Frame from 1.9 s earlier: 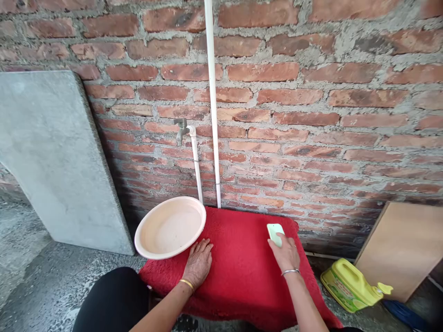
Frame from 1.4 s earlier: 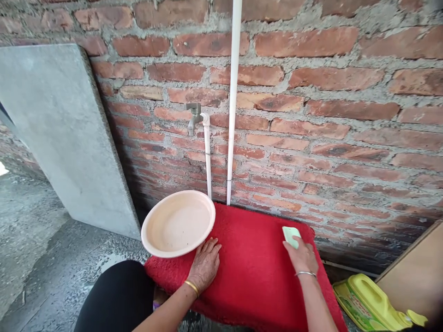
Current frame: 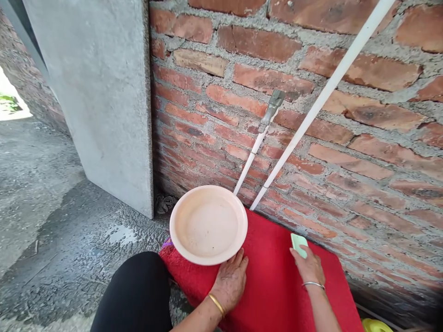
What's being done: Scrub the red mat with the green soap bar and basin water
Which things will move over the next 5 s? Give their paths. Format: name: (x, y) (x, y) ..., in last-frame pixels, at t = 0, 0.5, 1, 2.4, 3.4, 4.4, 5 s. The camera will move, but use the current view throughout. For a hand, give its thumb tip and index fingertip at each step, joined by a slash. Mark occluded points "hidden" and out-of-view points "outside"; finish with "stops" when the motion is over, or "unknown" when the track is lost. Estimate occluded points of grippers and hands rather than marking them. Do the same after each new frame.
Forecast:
light green soap bar: (300, 245) (259, 225) hidden (285, 285) (352, 325) (347, 329) (348, 327)
left hand: (240, 272)/(247, 259) (237, 271)/(245, 258) (237, 269)/(244, 258) (235, 262)/(241, 254) stops
right hand: (291, 245)/(298, 244) (255, 231)/(259, 225) unknown

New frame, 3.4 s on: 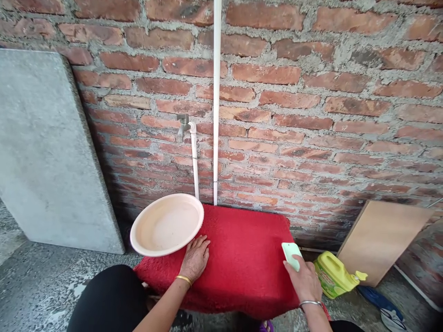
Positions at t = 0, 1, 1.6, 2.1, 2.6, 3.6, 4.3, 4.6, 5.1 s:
light green soap bar: (292, 255) (289, 260) (290, 259) (289, 258) (277, 265) (273, 263) (264, 260) (287, 259) (273, 252)
right hand: (286, 261)/(290, 256) (285, 267)/(288, 262) (283, 263)/(287, 259) (283, 262)/(287, 258) (277, 281)/(275, 266) (277, 276)/(277, 263) (266, 273)/(265, 261) (284, 265)/(287, 259) (271, 260)/(273, 253)

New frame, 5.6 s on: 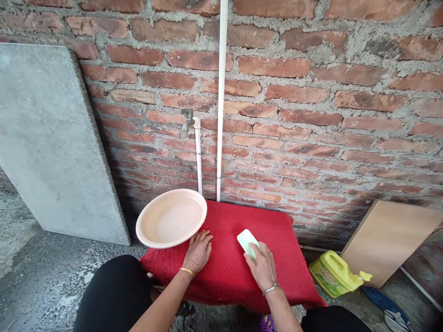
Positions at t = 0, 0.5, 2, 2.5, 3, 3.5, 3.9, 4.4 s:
light green soap bar: (249, 244) (282, 245) (274, 242) (232, 242) (266, 237) (245, 237) (273, 238) (236, 240)
right hand: (250, 253)/(250, 245) (278, 250)/(282, 245) (268, 247)/(273, 242) (232, 252)/(233, 242) (262, 243)/(266, 238) (243, 245)/(245, 238) (267, 242)/(273, 238) (236, 249)/(237, 241)

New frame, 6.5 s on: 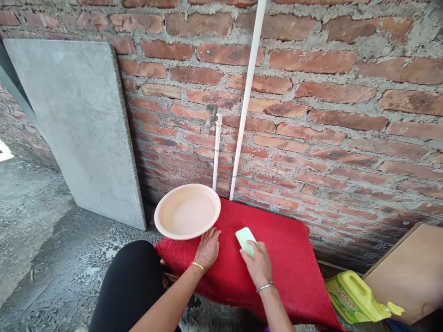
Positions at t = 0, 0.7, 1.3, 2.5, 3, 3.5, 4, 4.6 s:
light green soap bar: (247, 242) (290, 242) (244, 233) (273, 232) (239, 234) (260, 230) (250, 232) (259, 229)
right hand: (246, 250)/(247, 243) (283, 244)/(290, 243) (243, 242)/(243, 234) (267, 235)/(272, 232) (238, 242)/(238, 235) (256, 234)/(261, 230) (247, 238)/(250, 233) (255, 233)/(259, 229)

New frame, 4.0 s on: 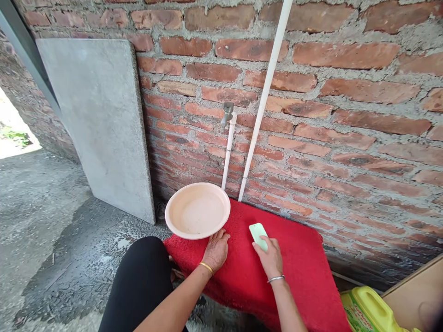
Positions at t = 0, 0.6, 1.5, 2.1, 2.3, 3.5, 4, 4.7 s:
light green soap bar: (260, 236) (269, 233) (242, 235) (278, 236) (275, 237) (274, 235) (245, 236) (247, 233)
right hand: (256, 243)/(259, 238) (265, 237)/(269, 234) (241, 244)/(241, 237) (272, 239)/(279, 238) (269, 239)/(274, 237) (269, 238)/(275, 236) (243, 244)/(244, 239) (244, 240)/(246, 235)

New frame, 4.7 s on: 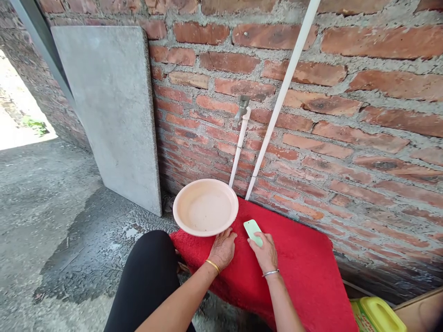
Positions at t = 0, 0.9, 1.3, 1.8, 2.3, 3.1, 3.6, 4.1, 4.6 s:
light green soap bar: (254, 232) (269, 235) (271, 237) (278, 238) (248, 230) (288, 240) (256, 229) (275, 234) (273, 231)
right hand: (250, 239)/(252, 235) (264, 240)/(268, 238) (266, 241)/(270, 238) (272, 242)/(278, 239) (245, 239)/(247, 233) (281, 243)/(286, 241) (253, 236)/(255, 231) (270, 239)/(275, 236) (269, 235)/(273, 233)

